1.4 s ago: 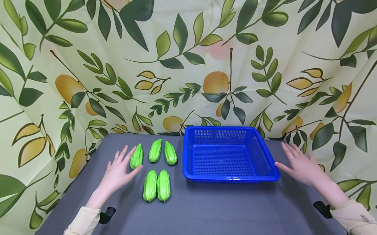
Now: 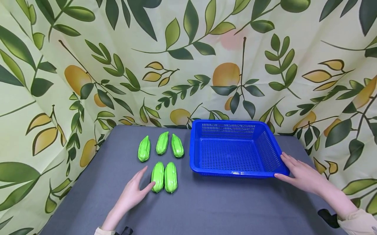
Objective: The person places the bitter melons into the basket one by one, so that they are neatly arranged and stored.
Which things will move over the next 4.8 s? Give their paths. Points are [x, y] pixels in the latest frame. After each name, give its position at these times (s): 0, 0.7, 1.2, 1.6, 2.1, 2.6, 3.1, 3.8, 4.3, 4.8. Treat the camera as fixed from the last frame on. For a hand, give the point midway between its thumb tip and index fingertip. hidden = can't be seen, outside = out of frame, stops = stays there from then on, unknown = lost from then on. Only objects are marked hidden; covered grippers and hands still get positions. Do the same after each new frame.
green bitter melon: [158, 177] [158, 176] [158, 176] [158, 176] [156, 173] [151, 161] [151, 155] [159, 149] [175, 141] [188, 139]
left hand: [151, 175] [157, 180] [157, 178] [158, 178] [155, 175] [151, 163] [151, 157] [159, 150] [176, 143] [188, 139]

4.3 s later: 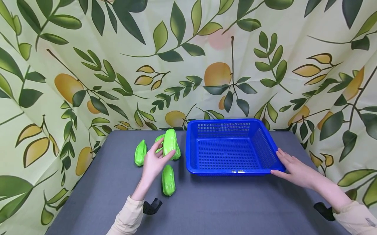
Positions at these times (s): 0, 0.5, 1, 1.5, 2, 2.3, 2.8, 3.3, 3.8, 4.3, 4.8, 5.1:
green bitter melon: [170, 144] [182, 140] [189, 132] [198, 125] [205, 116] [210, 116] [214, 116] [211, 130] [211, 137] [210, 140] [207, 142] [205, 145]
left hand: [171, 145] [183, 141] [190, 132] [199, 123] [206, 115] [211, 114] [216, 113] [213, 128] [214, 136] [214, 139] [211, 141] [208, 147]

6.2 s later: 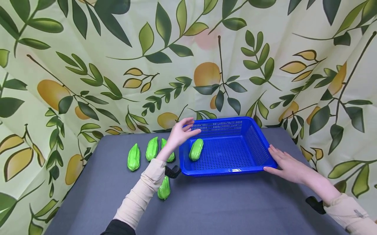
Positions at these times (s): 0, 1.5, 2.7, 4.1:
left hand: [199, 125] [159, 151] [157, 170] [163, 182]

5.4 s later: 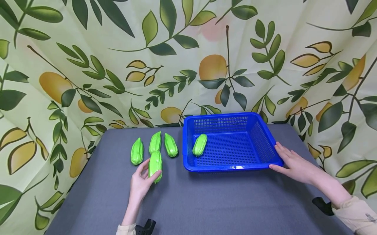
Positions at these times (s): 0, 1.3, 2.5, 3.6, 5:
green bitter melon: [156, 167] [162, 143] [178, 127] [174, 115] [206, 108]
left hand: [156, 166] [163, 142] [179, 124] [176, 113] [209, 106]

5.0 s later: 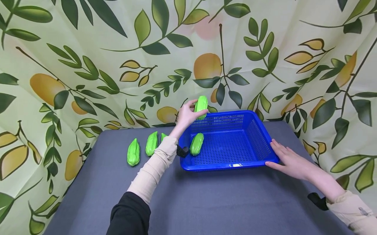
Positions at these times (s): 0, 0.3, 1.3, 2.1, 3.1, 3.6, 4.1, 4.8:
green bitter melon: [201, 108] [207, 111] [217, 123] [217, 129] [213, 137] [211, 139] stops
left hand: [204, 105] [211, 108] [221, 122] [222, 128] [218, 138] [214, 141] [215, 132] [216, 118]

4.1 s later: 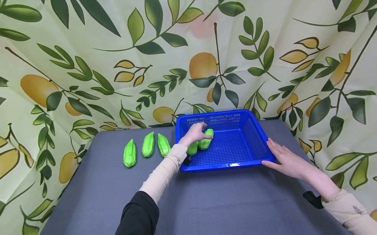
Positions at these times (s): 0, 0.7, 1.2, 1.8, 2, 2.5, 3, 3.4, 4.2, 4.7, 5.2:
left hand: [212, 132] [212, 117] [193, 113] [179, 114] [174, 116] [159, 121] [150, 129] [145, 136] [133, 143] [125, 153] [121, 159]

